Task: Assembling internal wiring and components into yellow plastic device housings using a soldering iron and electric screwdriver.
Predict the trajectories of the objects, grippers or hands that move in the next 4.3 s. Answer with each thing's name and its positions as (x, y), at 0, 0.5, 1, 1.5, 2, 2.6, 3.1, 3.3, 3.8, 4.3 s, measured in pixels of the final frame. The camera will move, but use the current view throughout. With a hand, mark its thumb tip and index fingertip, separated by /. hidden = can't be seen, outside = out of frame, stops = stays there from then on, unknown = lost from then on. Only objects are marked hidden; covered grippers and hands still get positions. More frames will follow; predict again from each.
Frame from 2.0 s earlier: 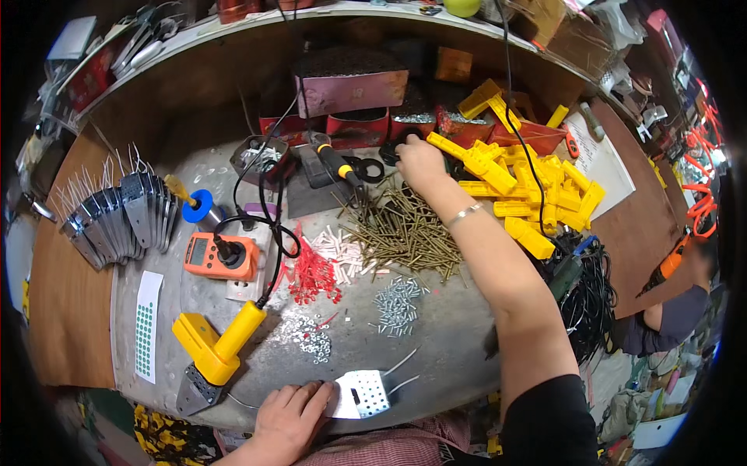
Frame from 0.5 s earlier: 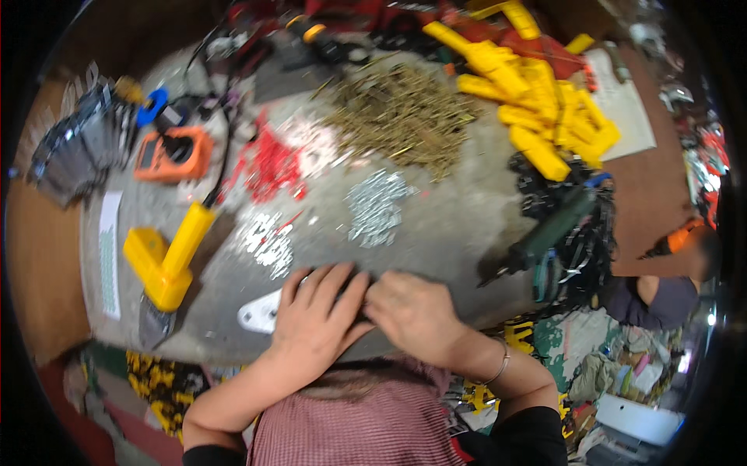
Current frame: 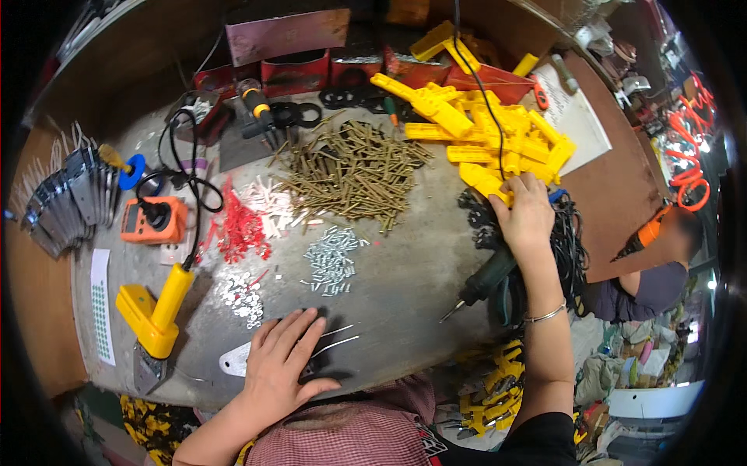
metal heating plate with perforated shield: (243, 359) (282, 369) (282, 369) (282, 369) (282, 369) (282, 369) (282, 369) (282, 369) (282, 369) hidden
yellow plastic housing half: (486, 183) (204, 343) (204, 330) (206, 325) (249, 304) (264, 334) (248, 317) (262, 333) (271, 328) (293, 333)
long brass screw: hidden hidden hidden hidden (308, 327) (321, 323) (288, 296) (295, 300) (314, 312) hidden
long brass screw: hidden hidden hidden hidden (313, 353) (323, 363) (317, 332) (261, 405) (272, 388) (280, 377)
left hand: (338, 386)/(319, 321) (241, 355)/(204, 296) (176, 360)/(210, 296) (193, 354)/(215, 299) (275, 350)/(258, 290) (278, 358)/(246, 318) (280, 345)/(244, 297) (293, 353)/(254, 315) (298, 346)/(290, 316) (312, 397)/(311, 333)
right hand: (494, 201)/(507, 193) (415, 208)/(416, 197) (433, 176)/(441, 167) (439, 181)/(441, 171) (318, 339)/(312, 317) (332, 334)/(323, 310) (318, 329)/(312, 305) (292, 366)/(283, 360) (351, 324)/(325, 292) (369, 343)/(324, 318)

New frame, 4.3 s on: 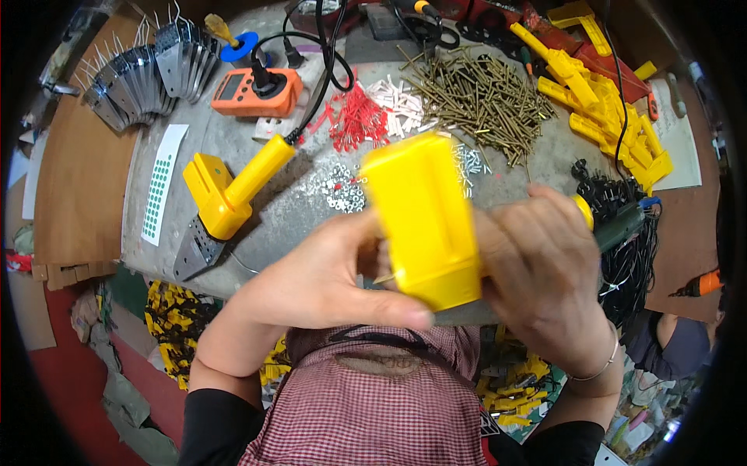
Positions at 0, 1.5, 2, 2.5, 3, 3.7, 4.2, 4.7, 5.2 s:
metal heating plate with perforated shield: hidden (315, 258) (318, 257) (306, 255) (306, 255) (355, 256) (361, 262) (309, 247) (358, 264)
yellow plastic housing half: (430, 224) (437, 256) (436, 254) (431, 247) (404, 247) stops
dark green electric screwdriver: (619, 227) (635, 252) (568, 252) (555, 246) (555, 244) (552, 249) (554, 248) (552, 249) (547, 250)
left hand: (430, 308)/(437, 235) (402, 299)/(445, 237) (405, 300)/(452, 232) (413, 301)/(437, 215) (342, 237)/(340, 220) (372, 268)/(367, 263) (371, 265)/(367, 255) (360, 280)/(366, 257) (363, 264)/(357, 261)
right hand: (488, 268)/(465, 218) (639, 260)/(632, 218) (614, 239)/(594, 214) (601, 233)/(581, 208) (605, 230)/(586, 204) (597, 240)/(575, 220) (603, 235)/(581, 215) stops

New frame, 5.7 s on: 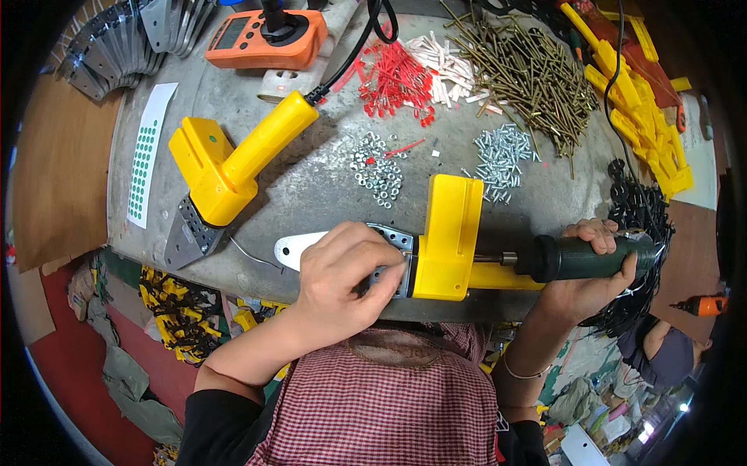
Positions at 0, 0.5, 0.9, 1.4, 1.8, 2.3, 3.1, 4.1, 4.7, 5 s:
metal heating plate with perforated shield: (379, 250) (386, 266) (389, 270) (387, 268) (389, 269) (387, 268) (389, 277) (397, 278) (392, 268) (392, 268)
yellow plastic housing half: (452, 250) (452, 250) (452, 250) (452, 250) (452, 250) (452, 250) (452, 250) (474, 259) stops
dark green electric screwdriver: (586, 257) (585, 256) (584, 254) (584, 258) (583, 259) (585, 259) (584, 260) (594, 295) (584, 297) (587, 295)
left hand: (399, 265)/(395, 260) (393, 260)/(393, 251) (398, 255)/(397, 246) (394, 260)/(387, 254) (394, 257)/(388, 250) (396, 260)/(391, 253) (398, 267)/(399, 257) (434, 313)/(437, 240) (422, 287)/(417, 224) (373, 220)/(376, 210)
right hand: (633, 254)/(618, 233) (632, 249)/(615, 222) (630, 250)/(614, 222) (631, 254)/(615, 229) (633, 254)/(616, 229) (633, 257)/(617, 231) (634, 251)/(615, 229) (641, 301)/(631, 268) (631, 302)/(624, 264) (632, 300)/(625, 264)

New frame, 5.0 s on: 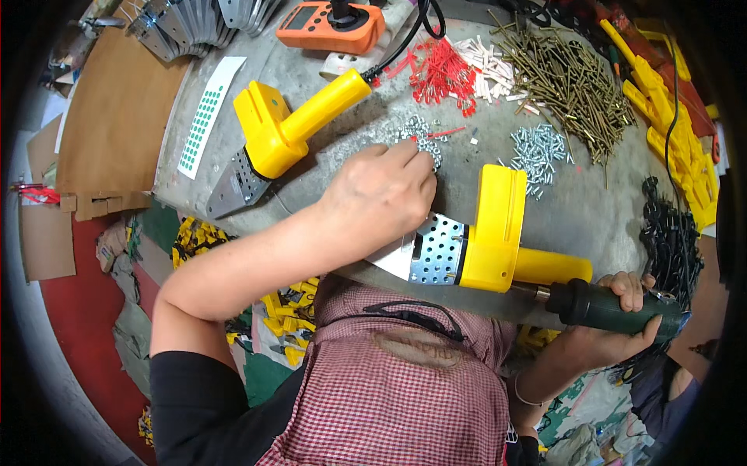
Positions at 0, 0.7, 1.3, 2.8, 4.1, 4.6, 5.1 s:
metal heating plate with perforated shield: (418, 249) (418, 249) (412, 229) (416, 234) (391, 251) (391, 251) (384, 230)
yellow plastic housing half: (500, 243) (500, 243) (500, 243) (495, 240) (474, 290) (474, 290) (456, 275)
dark green electric screwdriver: (610, 310) (613, 305) (610, 305) (636, 315) hidden hidden hidden
assembled yellow heating tool with cord: (274, 140) (274, 140) (274, 140) (274, 140) (286, 195) (289, 268) hidden
left hand: (409, 196)/(413, 187) (404, 193)/(411, 177) (421, 275)/(418, 270) (428, 290)/(433, 251) (328, 169)/(310, 138) (317, 279)/(313, 269) (317, 279)/(314, 283)
right hand: (655, 319)/(651, 280) (655, 317)/(650, 280) (655, 315)/(649, 280) (675, 314)/(665, 268) outside (313, 225)/(283, 198) (450, 259)/(448, 212)

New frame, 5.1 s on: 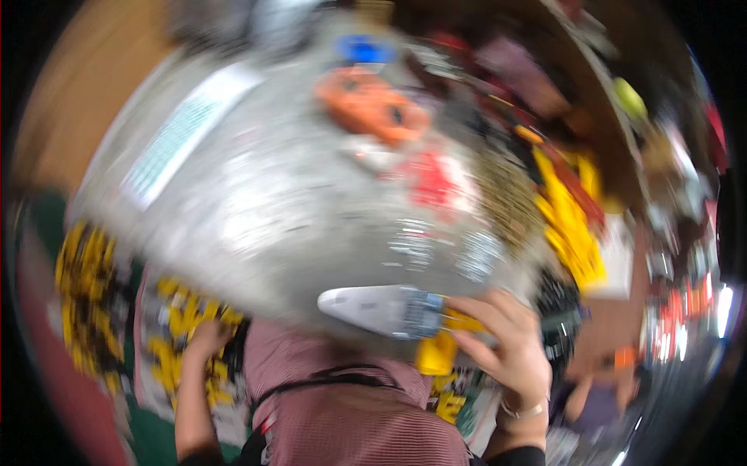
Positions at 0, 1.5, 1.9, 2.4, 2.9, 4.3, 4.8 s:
metal heating plate with perforated shield: (389, 311) (390, 291) (437, 302) stops
yellow plastic housing half: (441, 344) (423, 295) (460, 315) stops
black power cord with plug: hidden (600, 348) (580, 283) (556, 293) (566, 291) (561, 295) (559, 293)
left hand: (232, 334)/(227, 337) (367, 304)/(386, 251) (503, 407)/(514, 350) (450, 359)/(462, 349) (460, 221)/(468, 216) (484, 300)/(481, 292) (475, 339)/(486, 335)
right hand: (455, 334)/(459, 303) (600, 355)/(596, 358) (619, 345)/(600, 297) (467, 368)/(474, 352) (518, 327)/(513, 329) (488, 312)/(488, 307) (467, 331)/(488, 283)

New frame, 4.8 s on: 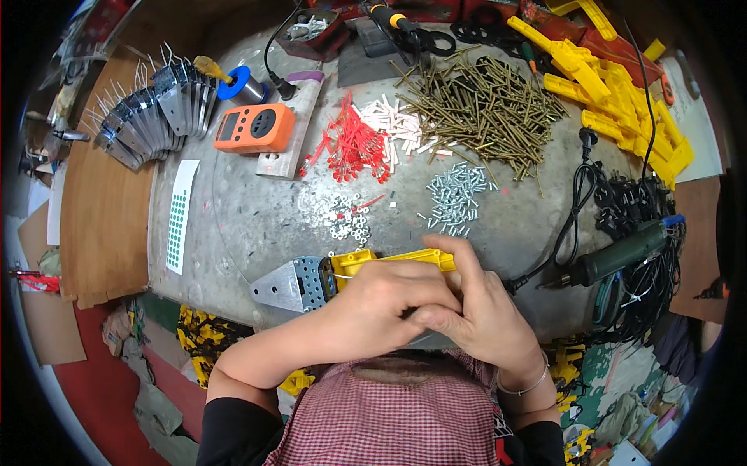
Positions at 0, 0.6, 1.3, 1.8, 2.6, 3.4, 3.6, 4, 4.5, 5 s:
black power cord with plug: (574, 216) (577, 210) (581, 216) (577, 223) (572, 220) (570, 218) (570, 215) (565, 219) (526, 238) (488, 246)
small white insulating sleeve: hidden hidden hidden (401, 248) (448, 309) hidden hidden hidden hidden hidden
red indicator light with lead: (365, 204) (365, 204) (365, 204) (365, 204) (365, 204) (365, 204) (353, 209) (370, 228) (400, 263) (347, 291)
left hand: (438, 316)/(450, 309) (416, 253)/(410, 248) (421, 221)/(418, 211) (414, 264)/(409, 251) (428, 317)/(433, 301) (343, 209)/(339, 205) (341, 211)/(338, 203) (344, 213)/(340, 203) (366, 269)/(361, 266) (346, 300)/(347, 282)
right hand: (407, 310)/(434, 240) (451, 288)/(455, 295) (470, 254)/(471, 254) (446, 279)/(449, 281) (463, 311)/(481, 300) (460, 292)/(451, 294) (449, 300)/(455, 304) (449, 303)/(458, 307) (379, 271)/(380, 258) (377, 297)/(374, 287)

